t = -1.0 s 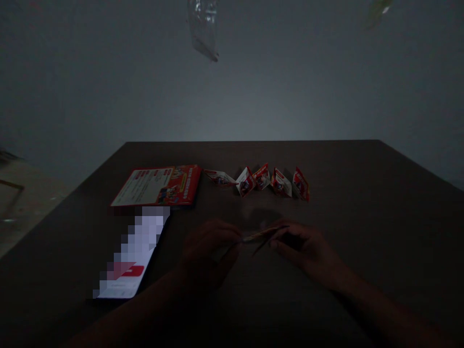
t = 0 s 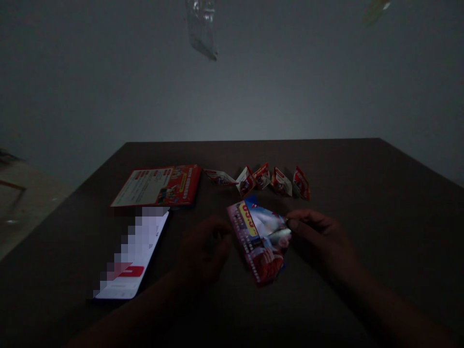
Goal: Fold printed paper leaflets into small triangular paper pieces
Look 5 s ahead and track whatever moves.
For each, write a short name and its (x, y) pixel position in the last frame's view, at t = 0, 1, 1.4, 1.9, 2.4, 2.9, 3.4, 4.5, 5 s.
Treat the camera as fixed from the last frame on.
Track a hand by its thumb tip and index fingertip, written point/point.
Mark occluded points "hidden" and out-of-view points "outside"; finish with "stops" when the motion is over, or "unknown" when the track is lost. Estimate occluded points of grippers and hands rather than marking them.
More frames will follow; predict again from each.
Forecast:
partly folded printed leaflet: (260, 240) (263, 256) (257, 252) (257, 250) (256, 247) (255, 242) stops
left hand: (227, 236)/(232, 237) (243, 262)/(254, 258) (244, 265)/(249, 264) (246, 269)/(252, 260) (249, 266)/(255, 257) (255, 256)/(256, 257) (256, 255)/(251, 253) (244, 254)/(232, 248) (239, 254)/(229, 247)
right hand: (288, 222)/(287, 221) (275, 234)/(273, 219) (268, 274)/(257, 243) (274, 272)/(250, 251) (271, 265)/(258, 259) (265, 258)/(260, 259) (264, 255)/(257, 251) (266, 250)/(270, 249) (273, 246)/(278, 250)

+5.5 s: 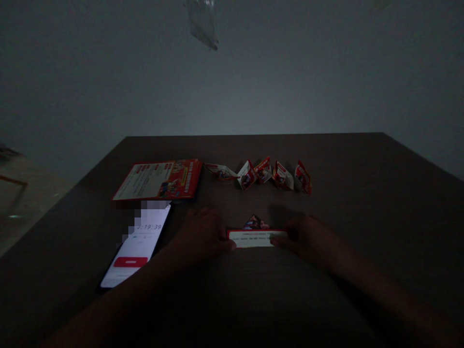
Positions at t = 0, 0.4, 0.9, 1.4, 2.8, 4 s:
partly folded printed leaflet: (256, 233) (255, 233) (256, 234) (255, 231) (256, 240) (252, 243)
left hand: (231, 245)/(222, 241) (225, 246)/(221, 243) (228, 239)/(230, 226) (239, 245)/(242, 228) (243, 253)/(251, 243) (244, 252)/(247, 250)
right hand: (276, 238)/(284, 244) (287, 240)/(289, 239) (289, 246)/(285, 231) (276, 243)/(274, 236) (275, 244)/(263, 241) (266, 258)/(253, 251)

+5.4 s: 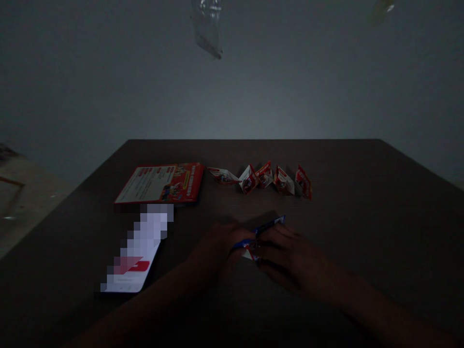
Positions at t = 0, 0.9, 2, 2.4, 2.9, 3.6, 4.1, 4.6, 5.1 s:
partly folded printed leaflet: (254, 243) (259, 232) (260, 231) (260, 232) (261, 231) (270, 243) (266, 246) (252, 237) (253, 239)
left hand: (242, 250)/(254, 239) (242, 244)/(249, 236) (251, 255)/(260, 240) (253, 258)/(260, 237) (253, 256)/(258, 240) (259, 272)/(264, 247) (252, 266)/(264, 255) (242, 252)/(253, 246) (251, 263)/(257, 254)
right hand: (265, 267)/(253, 257) (261, 259)/(254, 236) (264, 258)/(255, 234) (264, 259)/(255, 234) (271, 253)/(261, 240) (283, 235)/(271, 226) (275, 239)/(267, 226) (278, 269)/(267, 249) (274, 258)/(265, 256)

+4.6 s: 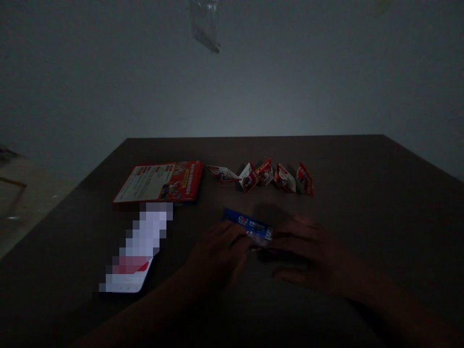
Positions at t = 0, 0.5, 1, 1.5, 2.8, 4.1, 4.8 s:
left hand: (242, 252)/(253, 246) (251, 263)/(257, 254) (255, 265)/(258, 258) (256, 265)/(258, 258) (254, 263)/(257, 259) (257, 264)/(258, 259) (245, 256)/(252, 239)
right hand: (279, 269)/(268, 248) (274, 258)/(266, 256) (272, 260)/(265, 260) (269, 256)/(267, 258) (278, 250)/(269, 247) (276, 249)/(268, 232) (277, 250)/(269, 241)

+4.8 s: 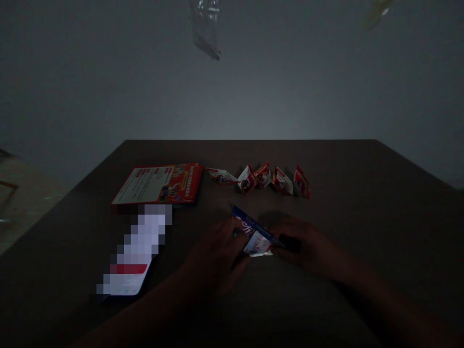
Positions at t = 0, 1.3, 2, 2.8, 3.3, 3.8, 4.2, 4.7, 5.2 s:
partly folded printed leaflet: (257, 239) (251, 242) (251, 244) (253, 247) (254, 249) (254, 250) (254, 250) (253, 248) (256, 240)
left hand: (244, 258)/(251, 241) (245, 257)/(247, 252) (245, 262)/(245, 263) (245, 273)/(255, 244) (246, 270)/(253, 236) (248, 275)/(255, 238) (248, 274)/(253, 240) (252, 271)/(253, 242) (246, 253)/(245, 243)
right hand: (275, 251)/(267, 243) (272, 260)/(261, 250) (272, 262)/(262, 252) (273, 258)/(260, 250) (272, 260)/(260, 250) (271, 259)/(259, 250) (270, 261)/(263, 252) (269, 261)/(260, 249) (273, 246)/(263, 246)

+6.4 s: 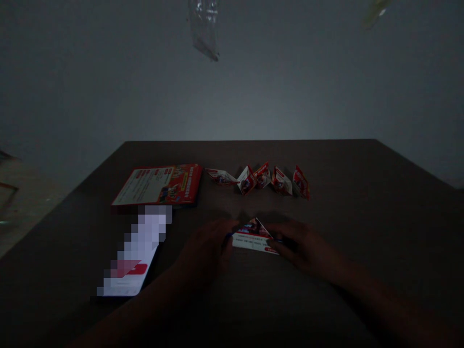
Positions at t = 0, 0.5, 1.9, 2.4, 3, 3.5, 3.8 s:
partly folded printed leaflet: (255, 237) (255, 236) (260, 228) (258, 230) stops
right hand: (273, 244)/(260, 230) (272, 243)/(260, 230) (281, 232)/(275, 222) (279, 232)/(272, 224) (278, 233)/(271, 228) stops

